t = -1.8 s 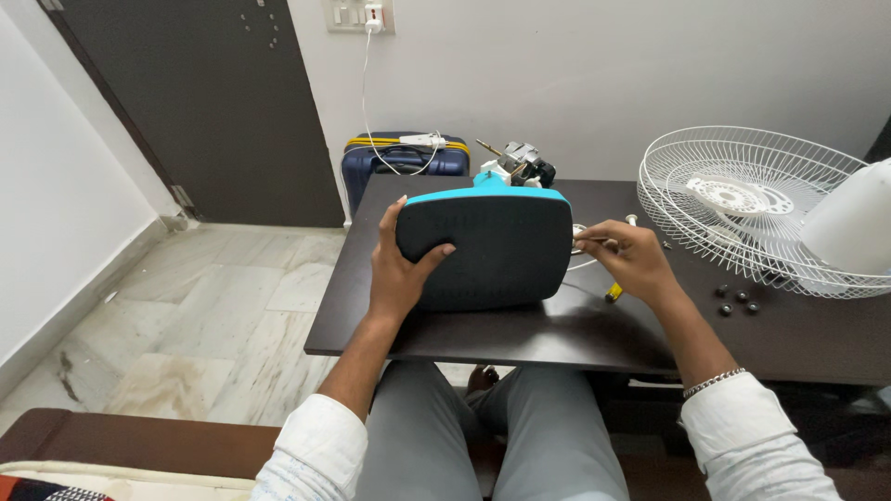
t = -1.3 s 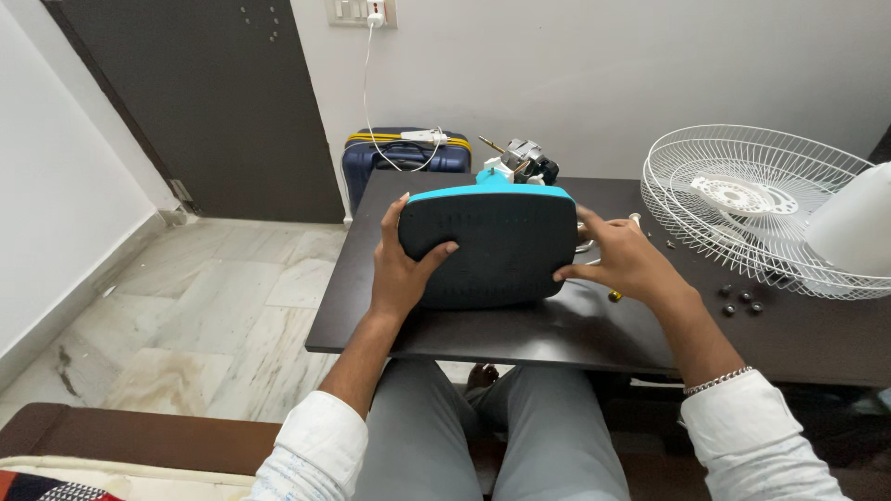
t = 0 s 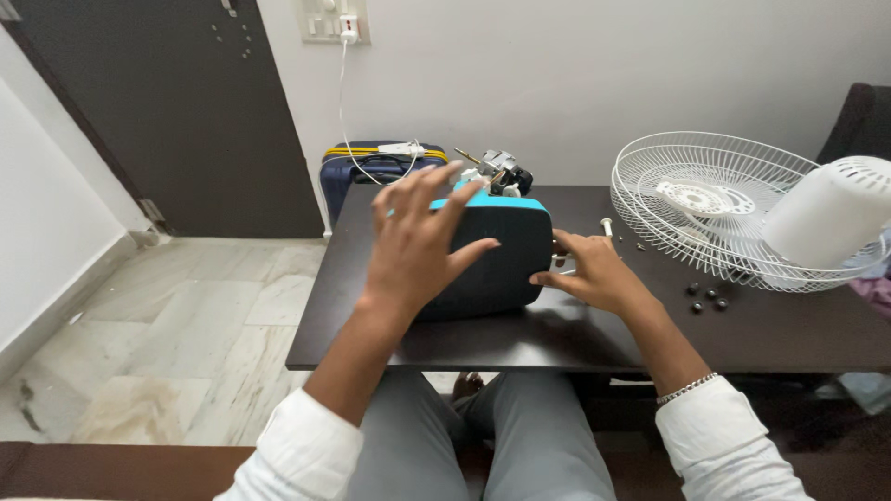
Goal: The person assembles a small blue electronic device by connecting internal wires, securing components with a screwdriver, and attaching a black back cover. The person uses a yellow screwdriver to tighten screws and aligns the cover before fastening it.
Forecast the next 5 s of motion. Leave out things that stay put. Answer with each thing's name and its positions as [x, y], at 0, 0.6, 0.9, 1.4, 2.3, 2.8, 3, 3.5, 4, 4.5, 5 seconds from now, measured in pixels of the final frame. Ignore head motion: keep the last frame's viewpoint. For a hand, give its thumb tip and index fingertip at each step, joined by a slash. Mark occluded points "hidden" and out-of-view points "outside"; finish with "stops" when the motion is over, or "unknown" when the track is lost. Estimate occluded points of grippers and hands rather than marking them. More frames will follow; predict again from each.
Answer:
small black rubber foot with screw: [696, 308] [696, 308] [695, 308] [693, 308] [540, 217] [531, 224] [536, 225] [546, 228] [541, 216] stops
left hand: [492, 247]/[476, 182] [523, 238]/[507, 194] [521, 236]/[506, 192] [521, 240]/[510, 194] [523, 236]/[507, 194] stops
right hand: [532, 282]/[536, 238] [541, 286]/[553, 232] [653, 268]/[656, 254] [703, 308]/[715, 306] [542, 225]/[541, 211] [532, 230]/[534, 215] [537, 231]/[536, 223] [548, 233]/[546, 225] [542, 222]/[543, 217] [538, 219]/[541, 215] [539, 218]/[541, 202]

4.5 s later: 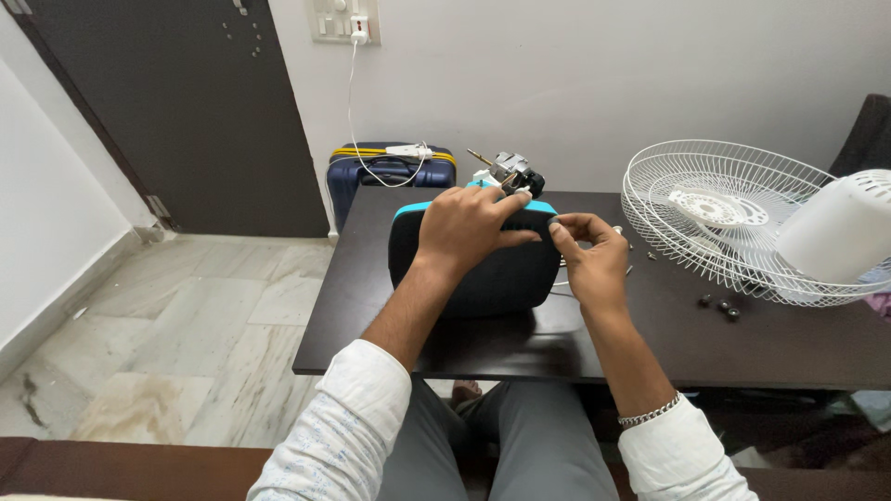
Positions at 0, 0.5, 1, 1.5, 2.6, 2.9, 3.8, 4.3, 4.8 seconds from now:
yellow screwdriver: [629, 270] [629, 270] [623, 285] [617, 297] [640, 259] [613, 268] [591, 265] [585, 265] [576, 258]
left hand: [534, 239]/[522, 195] [535, 239]/[522, 196] [553, 238]/[559, 212] [554, 230]/[555, 220] stops
right hand: [552, 226]/[555, 222] [553, 225]/[555, 209] [564, 220]/[569, 211] [605, 272]/[611, 262] [633, 270]/[635, 254] [596, 277]/[603, 249] [577, 268]/[586, 245] [571, 266]/[582, 260] [565, 263]/[571, 237]

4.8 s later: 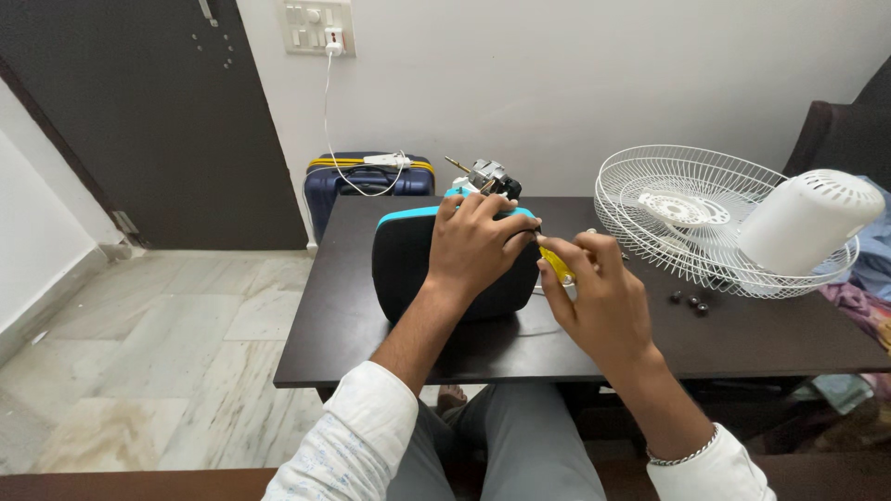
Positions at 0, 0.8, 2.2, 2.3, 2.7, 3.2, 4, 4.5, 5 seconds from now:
right hand: [544, 267]/[549, 242] [551, 275]/[569, 271] [557, 281]/[561, 247] [546, 275]/[554, 257] [556, 288]/[558, 250] [560, 286]/[553, 265] [547, 291]/[547, 285] [558, 292]/[545, 277] [544, 295]/[561, 258]

